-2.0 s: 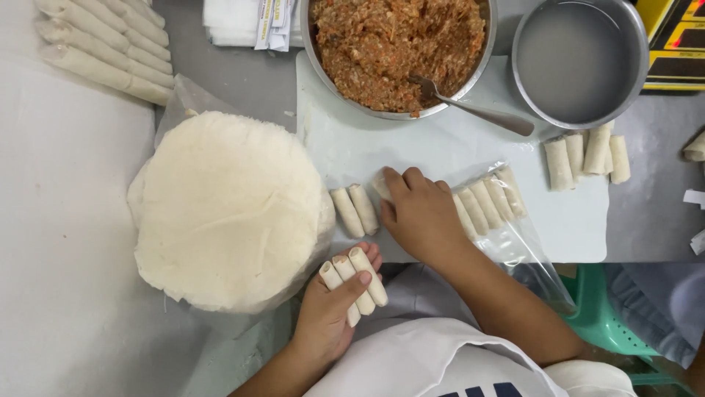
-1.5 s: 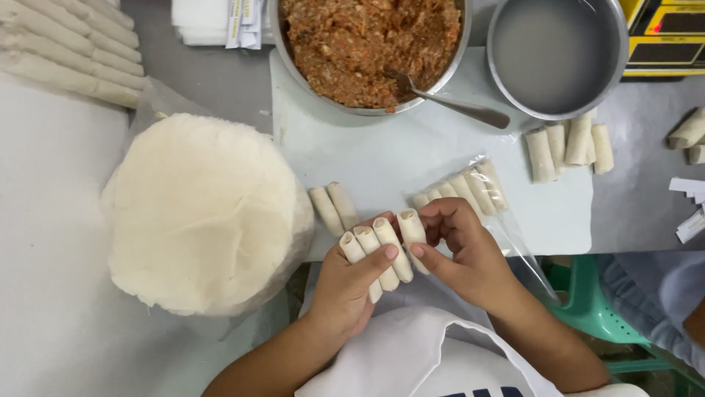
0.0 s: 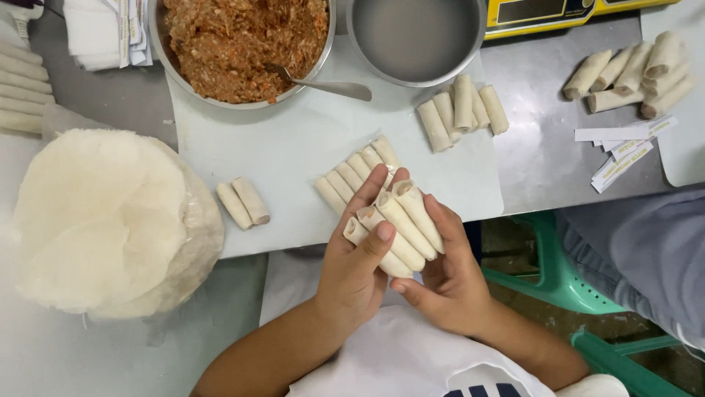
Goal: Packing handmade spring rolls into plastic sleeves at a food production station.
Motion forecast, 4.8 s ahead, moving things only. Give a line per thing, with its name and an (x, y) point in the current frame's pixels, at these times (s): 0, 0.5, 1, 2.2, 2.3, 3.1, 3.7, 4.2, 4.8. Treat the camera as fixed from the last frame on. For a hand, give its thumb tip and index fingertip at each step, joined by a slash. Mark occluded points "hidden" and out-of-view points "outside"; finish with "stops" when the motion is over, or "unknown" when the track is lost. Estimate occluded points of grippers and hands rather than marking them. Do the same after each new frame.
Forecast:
bunch of four spring rolls: (394, 229) (445, 245) (456, 297) (388, 228) (388, 229) (382, 226) stops
clear plastic sleeve of spring rolls: (363, 180) (363, 180) (376, 202) stops
left hand: (390, 226)/(385, 172) (380, 238)/(380, 183) (394, 277)/(399, 297) (413, 289)/(411, 302) (412, 288)/(410, 303) stops
right hand: (399, 283)/(431, 200) (463, 292)/(453, 213) (484, 325)/(450, 268) (392, 258)/(410, 207) (391, 259)/(407, 207) (385, 256)/(399, 205) (393, 259)/(395, 210) (402, 205)/(402, 218) (405, 276)/(410, 280)

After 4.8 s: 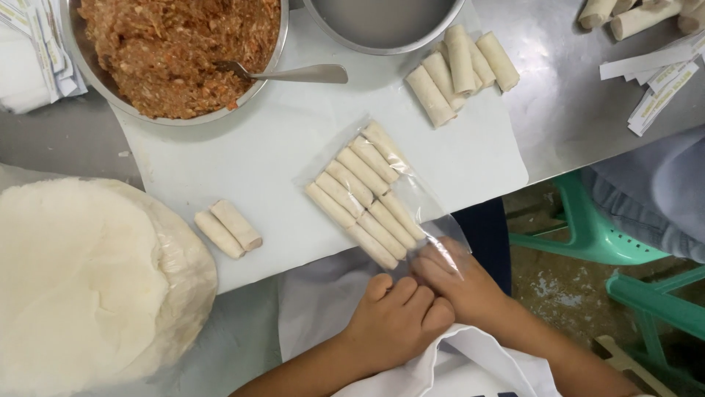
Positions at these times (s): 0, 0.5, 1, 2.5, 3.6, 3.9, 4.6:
pair of spring rolls: (228, 228) (228, 228) (228, 228) (232, 240) (371, 260) (370, 266) (377, 272)
left hand: (426, 294)/(429, 314) (436, 300)/(427, 320) (435, 300)/(423, 324) (274, 315)/(277, 304) (355, 278)/(365, 222) (349, 278)/(358, 223) (351, 289)/(361, 233)
right hand: (420, 278)/(426, 282) (402, 273)/(398, 272) (418, 271)/(404, 222) (249, 262)/(238, 234) (390, 304)/(392, 244) (390, 316)/(392, 249) (415, 300)/(407, 253)

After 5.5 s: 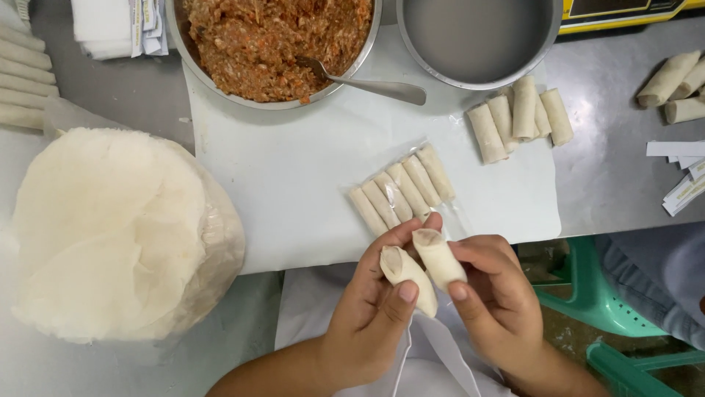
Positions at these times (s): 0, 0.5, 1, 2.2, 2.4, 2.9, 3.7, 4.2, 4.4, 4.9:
pair of spring rolls: (424, 271) (417, 270) (413, 272) (440, 268) (440, 271) (386, 227) (381, 241) (516, 66) (507, 36) (514, 33)
left hand: (410, 288)/(417, 228) (405, 283)/(411, 225) (402, 284)/(411, 227) (414, 297)/(412, 225) (416, 301)/(415, 242) (371, 230)/(385, 202) (354, 255)/(359, 200) (339, 229)/(344, 210) (344, 230)/(350, 222) (347, 229)/(350, 225)
right hand: (456, 286)/(451, 250) (433, 310)/(442, 256) (461, 288)/(439, 257) (460, 298)/(448, 234) (462, 304)/(445, 238) (408, 261)/(393, 250) (395, 282)/(391, 219) (525, 100)/(508, 34) (517, 39)/(504, 18) (529, 37)/outside

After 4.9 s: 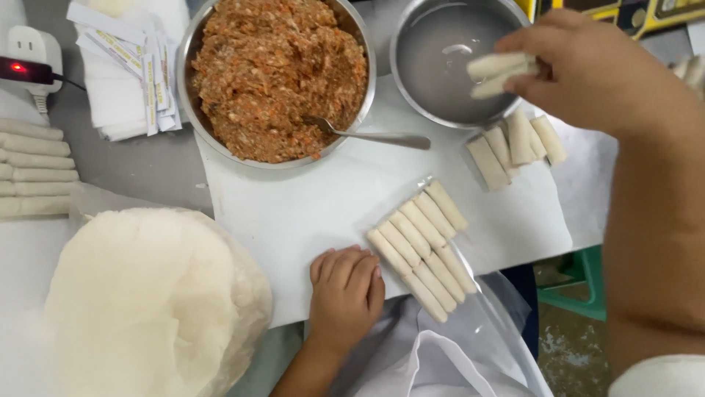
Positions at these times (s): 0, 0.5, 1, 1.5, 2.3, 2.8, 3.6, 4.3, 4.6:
pair of spring rolls: (503, 74) (582, 261) (517, 329) (491, 289) (482, 287) (485, 288) (482, 263) (476, 258) (476, 258)
clear plastic sleeve of spring rolls: (428, 260) (428, 260) (447, 264) (447, 261) (441, 251) (433, 252) (443, 248) (442, 251) (433, 250)
left hand: (373, 271)/(376, 265) (483, 340)/(468, 328) (478, 346)/(480, 362) (498, 318)/(499, 331) (500, 310)/(475, 303) (516, 310)/(478, 297) (496, 282)/(478, 281) (465, 308)/(471, 293) (456, 285)/(462, 282)
right hand: (519, 77)/(508, 36) (614, 282)/(582, 249) (522, 355)/(531, 332) (490, 317)/(514, 304) (494, 319)/(500, 302) (499, 288)/(495, 283) (528, 307)/(526, 315) (491, 301)/(497, 266) (476, 284)/(486, 255)

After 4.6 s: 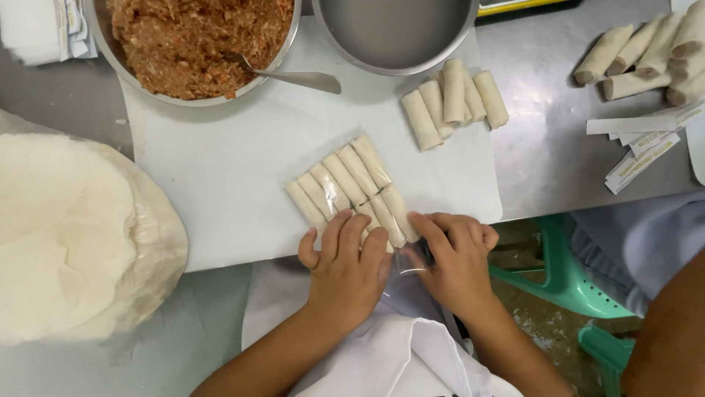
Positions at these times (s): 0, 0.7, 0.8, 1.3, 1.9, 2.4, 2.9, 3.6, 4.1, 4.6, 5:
bunch of four spring rolls: (361, 222) (361, 222) (361, 222) (361, 222) (361, 222) (361, 222) (361, 222) (361, 222) (361, 222) (355, 243) (351, 236)
pair of spring rolls: (394, 216) (394, 216) (394, 216) (394, 216) (394, 216) (394, 216) (394, 216) (394, 216) (394, 216) (393, 217) (378, 204)
clear plastic sleeve of spring rolls: (355, 206) (357, 207) (355, 208) (356, 210) (356, 209) (359, 210) (362, 209) (360, 210) (360, 210) (359, 210) (367, 222)
left hand: (374, 243)/(378, 240) (374, 280)/(385, 285) (373, 282)/(385, 292) (377, 298)/(380, 317) (377, 253)/(401, 252) (382, 281)/(399, 284) (379, 296)/(380, 318) (379, 294)/(381, 313) (380, 298)/(379, 319) (367, 291)/(365, 316) (308, 213)/(292, 254)
right hand: (404, 247)/(413, 218) (404, 240)/(408, 211) (398, 240)/(405, 213) (403, 238)/(410, 214) (430, 236)/(417, 214) (433, 249)/(424, 213) (413, 240)/(427, 206) (412, 243)/(430, 206) (417, 236)/(433, 208) (454, 263)/(452, 265) (449, 193)/(457, 199)

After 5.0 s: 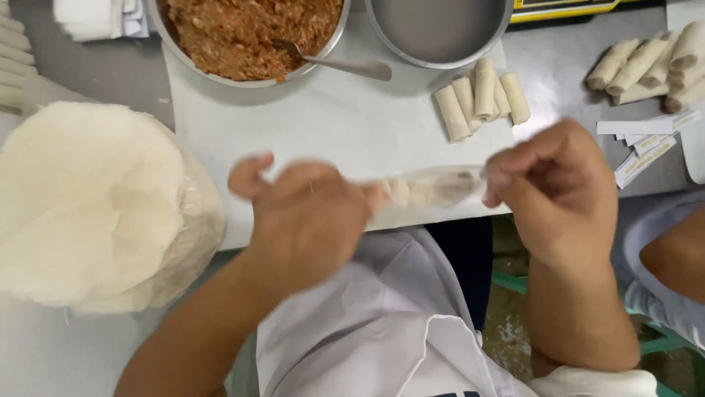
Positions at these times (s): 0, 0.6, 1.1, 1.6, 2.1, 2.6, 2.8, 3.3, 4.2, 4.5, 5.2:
bunch of four spring rolls: (387, 211) (382, 199) (378, 191) (357, 198) stops
pair of spring rolls: (415, 187) (392, 163) (372, 142) (366, 157) stops
clear plastic sleeve of spring rolls: (424, 190) (368, 178) (347, 182) (338, 182) stops
metal fork: (334, 63) (334, 63) (334, 63) (334, 63) (319, 67) outside outside outside (408, 169) (393, 214) (463, 219)
left hand: (372, 179)/(350, 219) (381, 186)/(362, 148) (305, 148)/(286, 134) (265, 168)/(256, 157) (267, 178)/(263, 168) (270, 179)/(267, 167) (271, 178)/(267, 165) (269, 179)/(266, 168) (334, 206)/(329, 224) (343, 220)/(351, 236) (407, 207)/(423, 205)
right hand: (499, 165)/(511, 167) (405, 152)/(424, 179) (437, 142)/(433, 150) (413, 105)/(405, 79) (352, 69)/(355, 65) (447, 5)/outside (412, 19)/outside (391, 37)/(374, 22) (421, 180)/(419, 166) (442, 194)/(426, 199) (521, 271)/(518, 271)

